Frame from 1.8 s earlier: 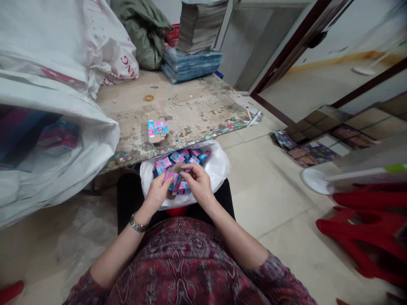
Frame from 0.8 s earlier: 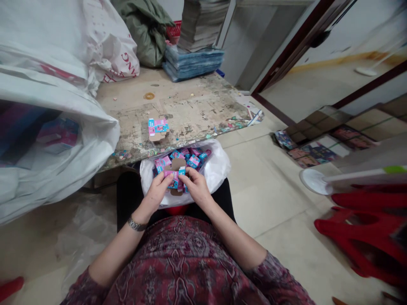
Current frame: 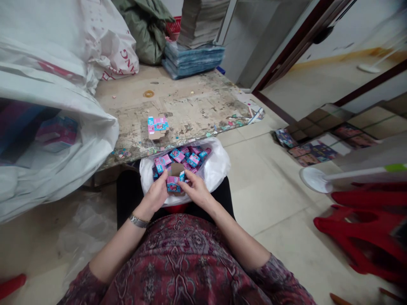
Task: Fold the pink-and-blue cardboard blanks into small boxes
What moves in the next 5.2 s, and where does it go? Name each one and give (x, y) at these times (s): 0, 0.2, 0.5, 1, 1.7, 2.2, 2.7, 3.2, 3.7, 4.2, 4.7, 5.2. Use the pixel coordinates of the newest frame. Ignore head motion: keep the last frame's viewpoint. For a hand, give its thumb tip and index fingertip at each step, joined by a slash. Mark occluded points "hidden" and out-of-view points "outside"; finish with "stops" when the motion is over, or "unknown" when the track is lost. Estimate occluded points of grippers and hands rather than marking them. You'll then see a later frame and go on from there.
pink-and-blue cardboard box blank: (175, 181) (175, 183) (174, 183) (175, 184) (175, 185) (177, 187) (175, 190) (180, 188) (178, 190) (178, 187) (183, 171) (177, 180)
left hand: (170, 168)/(180, 169) (172, 171)/(179, 170) (173, 175)/(175, 172) (173, 176)/(173, 174) (176, 179)/(176, 177) (178, 183)/(178, 181) (177, 182)/(180, 181) (183, 184)/(185, 179) (182, 181)/(184, 175) (182, 181)/(180, 173) stops
right hand: (178, 181)/(174, 173) (178, 184)/(174, 173) (175, 185)/(172, 176) (181, 179)/(176, 175) (179, 181)/(175, 174) (183, 187)/(175, 176) (178, 181)/(171, 178) (184, 180)/(179, 175) (181, 186)/(175, 176) (183, 184)/(177, 173) (191, 173)/(191, 168) (183, 180)/(182, 172)

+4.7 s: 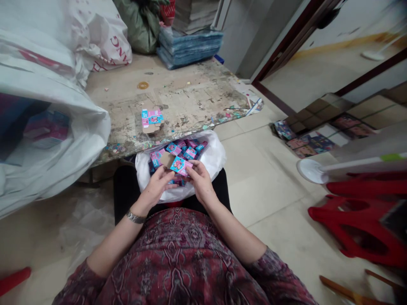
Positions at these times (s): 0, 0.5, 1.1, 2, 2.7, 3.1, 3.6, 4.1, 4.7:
pink-and-blue cardboard box blank: (178, 165) (172, 174) (173, 177) (174, 180) (174, 182) (175, 182) (173, 182) (172, 182) (179, 175)
left hand: (174, 171)/(173, 166) (176, 174)/(175, 167) (169, 166)/(174, 164) (172, 178)/(172, 164) (177, 181)/(178, 171) (179, 183)/(181, 172) (176, 180)/(177, 171) (173, 171)/(176, 169) (167, 167)/(167, 165)
right hand: (186, 167)/(187, 162) (178, 174)/(177, 166) (179, 175)/(175, 167) (178, 178)/(173, 173) (177, 177)/(171, 174) (179, 177)/(173, 173) (176, 180)/(170, 176) (176, 180)/(170, 171) (183, 167)/(181, 157)

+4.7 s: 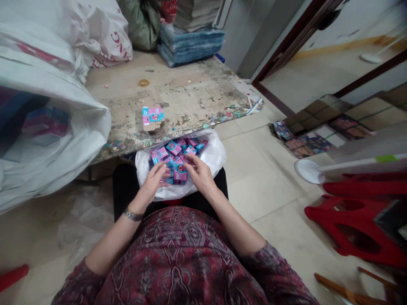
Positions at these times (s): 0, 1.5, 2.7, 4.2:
pink-and-blue cardboard box blank: (153, 116) (151, 117) (165, 159) (172, 172)
right hand: (184, 165)/(182, 155) (147, 130)/(149, 127) (170, 172)/(164, 166) (173, 171)/(176, 171)

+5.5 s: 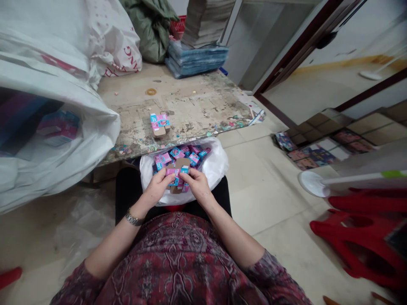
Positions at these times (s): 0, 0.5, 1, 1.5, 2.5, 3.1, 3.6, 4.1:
pink-and-blue cardboard box blank: (177, 175) (175, 172) (177, 177) (176, 182) (182, 191) stops
left hand: (176, 174)/(178, 170) (174, 173)/(175, 169) (172, 171)/(178, 169) (172, 170)/(180, 169) (180, 189)/(181, 175) (181, 185)/(181, 174) (185, 183)/(188, 185) (184, 184)/(185, 183)
right hand: (178, 173)/(180, 177) (177, 177)/(179, 180) (180, 175)/(181, 174) (179, 181)/(176, 173) (186, 192)/(179, 177) (186, 189)/(180, 179) (188, 185)/(180, 176) (187, 185)/(178, 175)

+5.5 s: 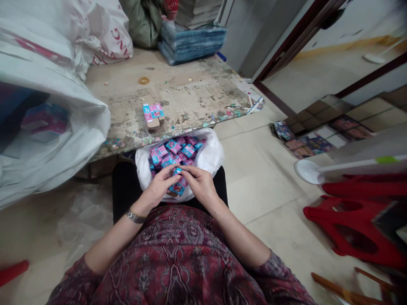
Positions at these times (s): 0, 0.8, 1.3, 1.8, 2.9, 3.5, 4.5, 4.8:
pink-and-blue cardboard box blank: (177, 182) (174, 183) (172, 178) (171, 173) (174, 181) (175, 179) (178, 169) (175, 175)
right hand: (181, 172)/(176, 167) (179, 178)/(172, 173) (165, 192)/(154, 163) (171, 168)/(161, 158) (180, 174)/(171, 167) (180, 175)/(171, 168) (185, 169)/(182, 156) (181, 174)/(175, 169)

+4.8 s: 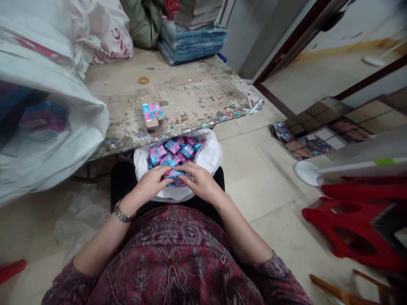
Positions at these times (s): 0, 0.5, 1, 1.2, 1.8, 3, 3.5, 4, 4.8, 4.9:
pink-and-blue cardboard box blank: (174, 175) (168, 162) (174, 167) (173, 169) (170, 175) (171, 181) (174, 179) (172, 177) (171, 180) (171, 180)
left hand: (173, 178)/(174, 168) (173, 165)/(172, 158) (170, 163)/(176, 160) (167, 160)/(176, 158) (170, 171)/(173, 164) (174, 177)/(177, 166) (178, 181)/(180, 168) (176, 175)/(176, 161) (175, 171)/(177, 169) (174, 170)/(177, 168)
right hand: (179, 174)/(173, 169) (175, 169)/(176, 160) (176, 169)/(176, 161) (177, 170)/(177, 163) (177, 174)/(178, 167) (175, 174)/(168, 172) (177, 173)/(172, 169) (175, 177)/(168, 169) stops

